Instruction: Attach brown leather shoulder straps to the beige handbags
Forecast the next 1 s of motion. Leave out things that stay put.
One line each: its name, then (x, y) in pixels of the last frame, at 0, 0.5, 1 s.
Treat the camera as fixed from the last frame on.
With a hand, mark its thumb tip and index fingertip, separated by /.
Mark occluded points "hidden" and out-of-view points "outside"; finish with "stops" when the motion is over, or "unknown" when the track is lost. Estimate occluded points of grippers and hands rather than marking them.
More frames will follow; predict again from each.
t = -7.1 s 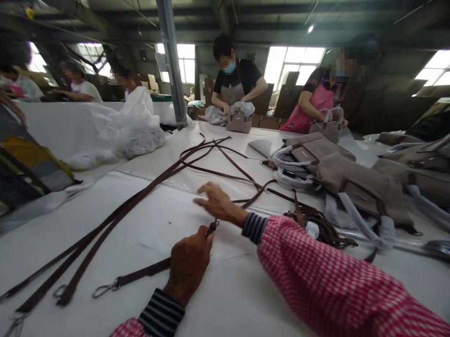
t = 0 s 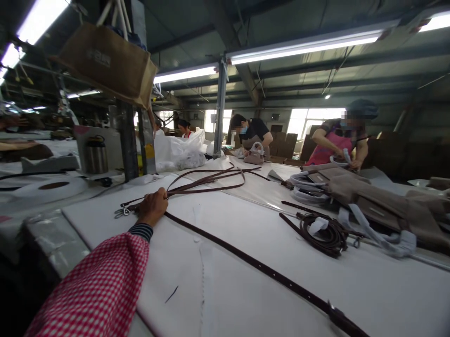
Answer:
brown leather shoulder strap: (225, 245) (258, 246) (318, 247)
left hand: (166, 199)/(168, 197) (172, 198)/(168, 196) (235, 242)/(239, 239)

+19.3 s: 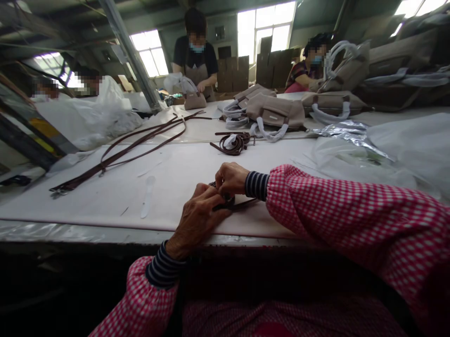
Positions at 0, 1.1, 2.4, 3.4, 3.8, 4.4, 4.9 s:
brown leather shoulder strap: (225, 198) (224, 198) (226, 192) (222, 181) (231, 184) (230, 179) (232, 178)
white paper tie strip: hidden hidden hidden (305, 162) (293, 176) (269, 181) (263, 194)
left hand: (229, 210)/(230, 206) (230, 208)/(225, 201) (230, 202)/(227, 199) (219, 179)/(222, 185) (224, 182)/(232, 184) (227, 177)/(232, 178) (238, 188)/(234, 186)
right hand: (225, 191)/(220, 193) (229, 191)/(228, 195) (272, 199)/(260, 190) (311, 171)/(310, 171) (289, 179)/(290, 179) (267, 178)/(274, 184) (253, 193)/(262, 204)

